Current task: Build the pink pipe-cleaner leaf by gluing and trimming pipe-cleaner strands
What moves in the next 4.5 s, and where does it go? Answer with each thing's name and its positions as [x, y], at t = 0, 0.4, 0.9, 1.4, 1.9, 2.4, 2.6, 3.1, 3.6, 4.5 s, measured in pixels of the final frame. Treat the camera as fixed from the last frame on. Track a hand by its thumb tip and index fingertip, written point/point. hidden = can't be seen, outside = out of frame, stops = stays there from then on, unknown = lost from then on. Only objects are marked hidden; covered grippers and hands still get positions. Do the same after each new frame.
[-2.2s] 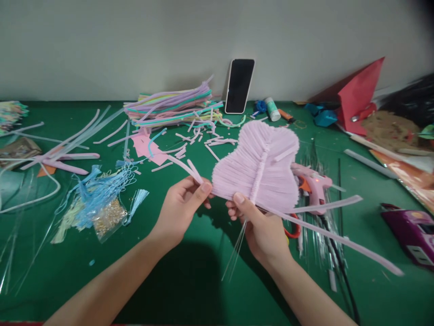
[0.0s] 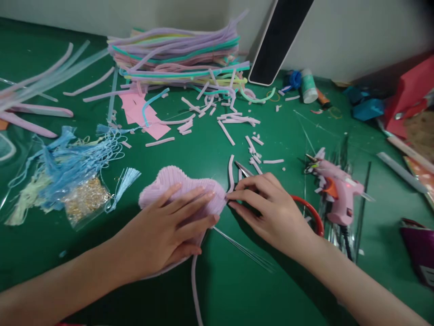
left hand: [199, 246]/[219, 220] [204, 260]/[216, 221] [212, 245]/[225, 204] [212, 240]/[225, 205] [211, 239]/[224, 203] [211, 241]/[226, 200] [210, 241]/[225, 200] [210, 246]/[224, 197] [210, 245]/[222, 204] [211, 242]/[221, 204]
right hand: [236, 202]/[229, 200] [234, 195]/[232, 196] [235, 184]/[233, 184] [239, 184]/[237, 186] [233, 176]/[232, 187] [232, 177]/[236, 181] [236, 177]/[237, 185] [241, 177]/[241, 186] [237, 175]/[238, 181] [224, 213]/[220, 195]

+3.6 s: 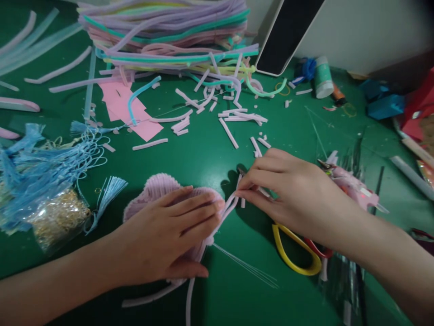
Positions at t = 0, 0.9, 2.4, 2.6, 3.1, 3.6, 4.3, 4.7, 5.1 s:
left hand: [209, 272]/[223, 220] [210, 269]/[222, 219] [206, 255]/[225, 224] [207, 251]/[219, 232] [202, 250]/[212, 240] [203, 249]/[213, 241] [207, 252]/[223, 237] [205, 251]/[216, 237] [202, 242]/[214, 232]
right hand: [242, 188]/[242, 193] [226, 234]/[221, 209] [237, 201]/[230, 203] [237, 200]/[229, 204] [235, 198]/[228, 204] [235, 199]/[228, 202] [231, 242]/[223, 223] [225, 242]/[219, 219] [232, 252]/[220, 217]

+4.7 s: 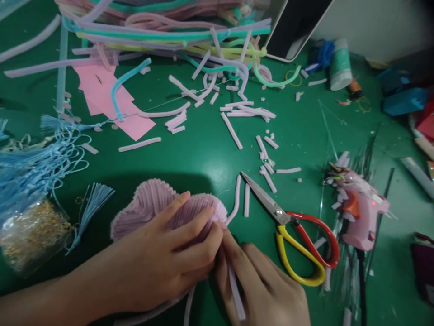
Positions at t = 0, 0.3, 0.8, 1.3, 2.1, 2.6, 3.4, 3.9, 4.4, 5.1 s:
pink pipe-cleaner leaf: [170, 230] [169, 229] [172, 259] [177, 276] [188, 287] [183, 287] [171, 289] [167, 259] [165, 253] [165, 250]
left hand: [204, 267]/[216, 250] [200, 258]/[214, 245] [202, 240]/[214, 199] [202, 241]/[202, 238] [226, 244]/[215, 264] [218, 235]/[221, 250] [210, 226]/[220, 236] [193, 244]/[213, 225] [192, 249]/[212, 229] [196, 247]/[214, 229]
right hand: [226, 257]/[219, 231] [233, 269]/[221, 230] [221, 239]/[220, 237] [216, 286]/[235, 265] [221, 266]/[243, 278] [244, 242]/[221, 225] [237, 262]/[226, 242] [225, 221]/[220, 227] [221, 195]/[229, 209] [229, 208]/[214, 204]

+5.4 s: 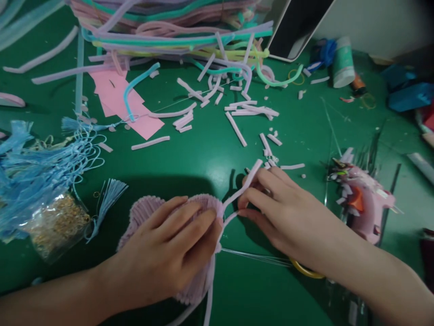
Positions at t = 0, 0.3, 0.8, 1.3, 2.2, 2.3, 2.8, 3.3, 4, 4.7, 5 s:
left hand: [206, 241]/[222, 225] [211, 264]/[220, 234] [210, 257]/[223, 231] [209, 262]/[220, 242] [211, 265]/[223, 239] [211, 264]/[222, 240] [210, 265]/[223, 239] [202, 253]/[223, 232] [205, 261]/[217, 240] [209, 261]/[217, 244] [210, 258]/[218, 241]
right hand: [246, 204]/[243, 208] [245, 196]/[235, 204] [240, 202]/[232, 204] [238, 206]/[237, 214] [238, 224]/[234, 235] [240, 230]/[236, 240] [240, 252]/[227, 243] [228, 262]/[219, 245] [230, 194]/[234, 199] [236, 196]/[229, 205] [236, 198]/[229, 206]

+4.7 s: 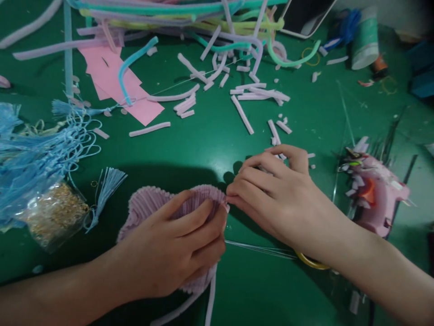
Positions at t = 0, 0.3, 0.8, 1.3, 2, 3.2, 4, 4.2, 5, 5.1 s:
left hand: [212, 252]/[220, 235] [213, 249]/[221, 232] [215, 253]/[222, 235] [216, 255]/[220, 238] [210, 249]/[226, 227] unknown
right hand: [241, 186]/[233, 196] [241, 188]/[233, 197] [240, 197]/[235, 203] [240, 208]/[232, 206] [234, 215]/[223, 208] unknown

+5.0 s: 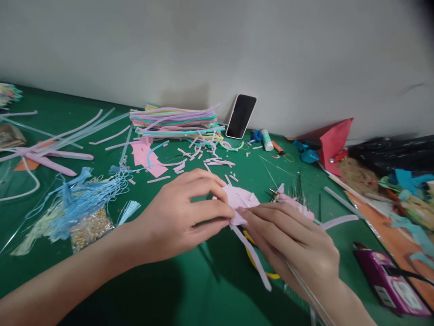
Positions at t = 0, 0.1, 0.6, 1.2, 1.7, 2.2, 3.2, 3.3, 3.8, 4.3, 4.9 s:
pink pipe-cleaner leaf: [240, 204] [240, 204] [243, 208] [229, 229] [211, 242] [205, 254] [181, 253] [180, 255] [179, 251] stops
scissors with red and yellow handles: [255, 246] [255, 246] [255, 246] [255, 246] [255, 246] [255, 246] [255, 246] [255, 246] [249, 228] [255, 243] [265, 265]
left hand: [227, 215]/[233, 220] [226, 215]/[231, 219] [223, 209]/[224, 218] [226, 212]/[218, 212] [229, 216]/[205, 221] [225, 231]/[205, 234] [213, 233]/[212, 226] [214, 228]/[213, 222] [210, 247]/[219, 249] [213, 227]/[213, 229] [214, 225]/[210, 228]
right hand: [251, 222]/[238, 218] [251, 222]/[238, 219] [251, 226]/[238, 221] [241, 239]/[233, 225] [243, 215]/[245, 218] [233, 235]/[239, 228] [213, 238]/[210, 241] [213, 236]/[211, 238] [261, 244]/[251, 218] unknown

